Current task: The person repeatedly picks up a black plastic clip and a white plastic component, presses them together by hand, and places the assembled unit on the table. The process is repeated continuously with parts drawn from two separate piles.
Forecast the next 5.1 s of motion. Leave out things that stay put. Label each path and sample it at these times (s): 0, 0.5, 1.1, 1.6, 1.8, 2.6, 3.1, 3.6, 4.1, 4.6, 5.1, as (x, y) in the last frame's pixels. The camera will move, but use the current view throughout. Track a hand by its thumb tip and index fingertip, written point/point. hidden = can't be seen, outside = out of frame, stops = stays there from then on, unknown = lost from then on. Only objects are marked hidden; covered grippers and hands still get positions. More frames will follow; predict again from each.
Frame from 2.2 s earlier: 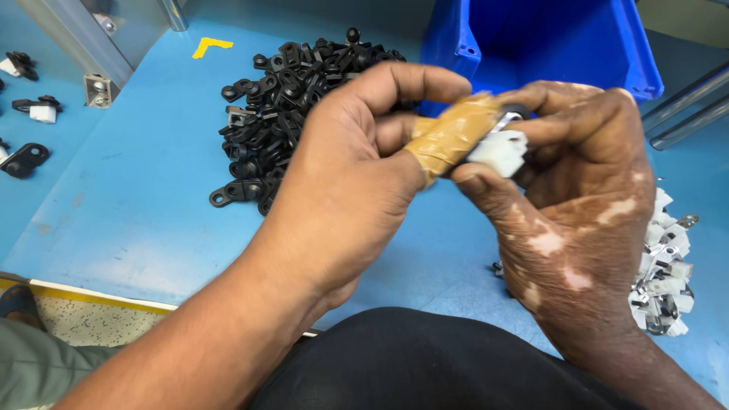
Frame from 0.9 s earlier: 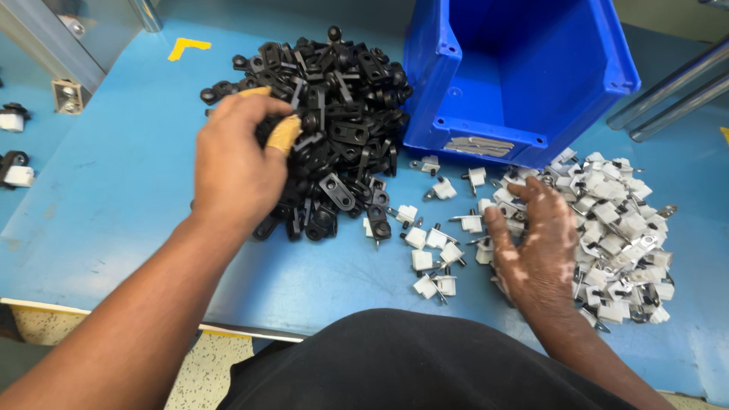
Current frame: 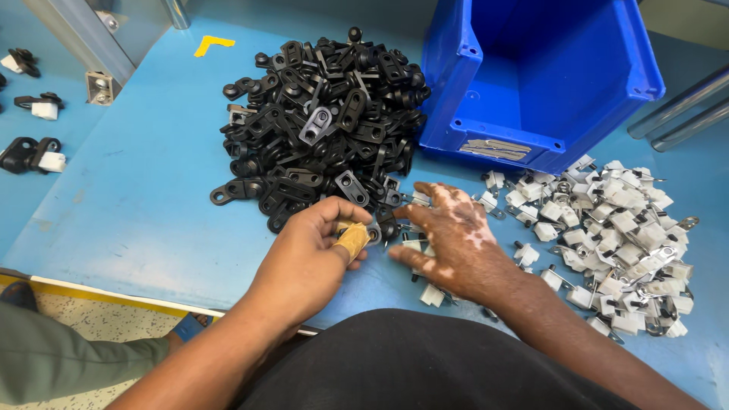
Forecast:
black plastic clip: (364, 232) (349, 244) (370, 245) (396, 179) (403, 172) (419, 177) (415, 181) (429, 144) (445, 105) (391, 100) (337, 94)
white plastic component with metal tab: hidden hidden (428, 219) (432, 177) (431, 177) (454, 136) (462, 127) (496, 108) (519, 100) (464, 136) (367, 111)
black plastic clip: (387, 225) (407, 243) (386, 231) stops
left hand: (353, 245)/(372, 218) (341, 271)/(356, 234) (344, 242)/(364, 222) (373, 188)/(399, 193) (379, 178)/(405, 184) (397, 155)/(409, 103) (421, 115)/(425, 92) (387, 115)/(365, 49) (420, 95)/(402, 53) (459, 86)/(449, 22) (312, 106)/(317, 42)
right hand: (393, 256)/(396, 216) (406, 277)/(424, 237) (423, 237)/(411, 206) (432, 199)/(429, 175) (432, 197)/(427, 166) (441, 165)/(478, 112) (442, 153)/(504, 99) (441, 126)/(492, 100) (474, 109)/(490, 92) (453, 146)/(495, 114) (311, 154)/(398, 103)

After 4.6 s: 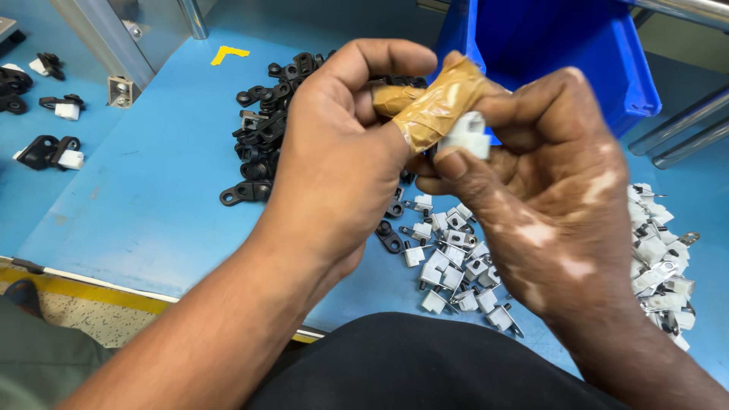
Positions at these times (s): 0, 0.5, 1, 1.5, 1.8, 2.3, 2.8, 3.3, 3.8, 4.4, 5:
black plastic clip: (399, 101) (349, 94) (221, 94) (135, 113) (69, 126) outside stops
white plastic component with metal tab: (466, 138) (374, 112) (238, 130) (162, 126) (98, 132) (14, 128) stops
black plastic clip: hidden (332, 256) (332, 256) (332, 256) (332, 256) (332, 256) (332, 256) (336, 271) (401, 228) (434, 199) (431, 176)
white plastic component with metal tab: hidden hidden hidden hidden hidden hidden (443, 207) (471, 223) (418, 210) (433, 163) (475, 118)
left hand: (462, 90)/(454, 33) (325, 106)/(332, 49) (211, 128)/(223, 85) (126, 126)/(168, 108) (47, 136)/(49, 114) (240, 223)/(242, 197) (333, 272)/(337, 247) (358, 281)/(350, 247) (372, 215)/(391, 208) (400, 183)/(405, 167) (419, 142)/(426, 105)
right hand: (455, 146)/(495, 118) (323, 149)/(405, 105) (191, 157)/(242, 108) (96, 144)/(171, 91) (322, 183)/(351, 165) (415, 239)/(418, 225) (469, 197)/(462, 200) (455, 231)/(450, 205) (418, 224)/(420, 193) (435, 180)/(432, 149) (448, 149)/(499, 100)

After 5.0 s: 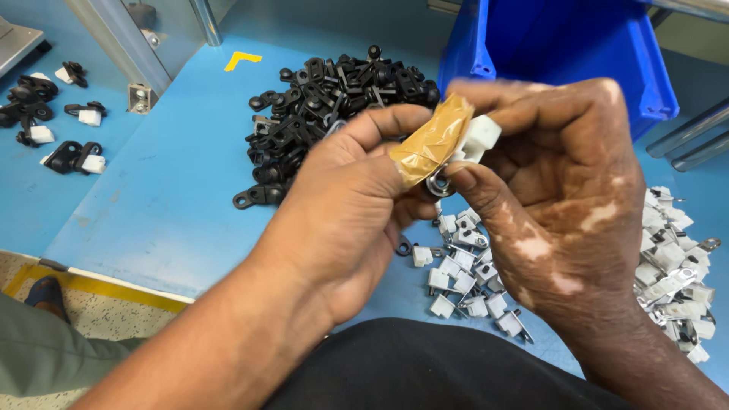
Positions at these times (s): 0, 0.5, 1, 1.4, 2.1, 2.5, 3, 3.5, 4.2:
black plastic clip: (437, 186) (456, 107) (445, 113) (436, 119) (471, 123) (344, 168) (51, 141) stops
white plastic component with metal tab: (475, 140) (499, 91) (514, 120) (476, 148) (450, 164) (344, 189) (47, 130) stops
black plastic clip: (402, 245) (402, 245) (402, 245) (402, 245) (402, 245) (402, 245) (402, 245) (430, 214) (452, 238)
white plastic component with metal tab: hidden hidden hidden hidden hidden hidden hidden (483, 219) (501, 209)
left hand: (426, 150)/(433, 114) (430, 103)/(437, 69) (425, 111)/(414, 75) (426, 113)/(411, 53) (424, 148)/(415, 87) (305, 182)/(311, 160) (281, 188)/(283, 174) (394, 238)/(409, 215) (435, 224)/(447, 207)
right hand: (454, 160)/(505, 111) (470, 115)/(535, 71) (455, 106)/(485, 97) (440, 154)/(473, 131) (411, 192)/(476, 143) (409, 215)/(428, 166) (459, 246)/(462, 226) (476, 234)/(481, 222) (505, 232)/(513, 194)

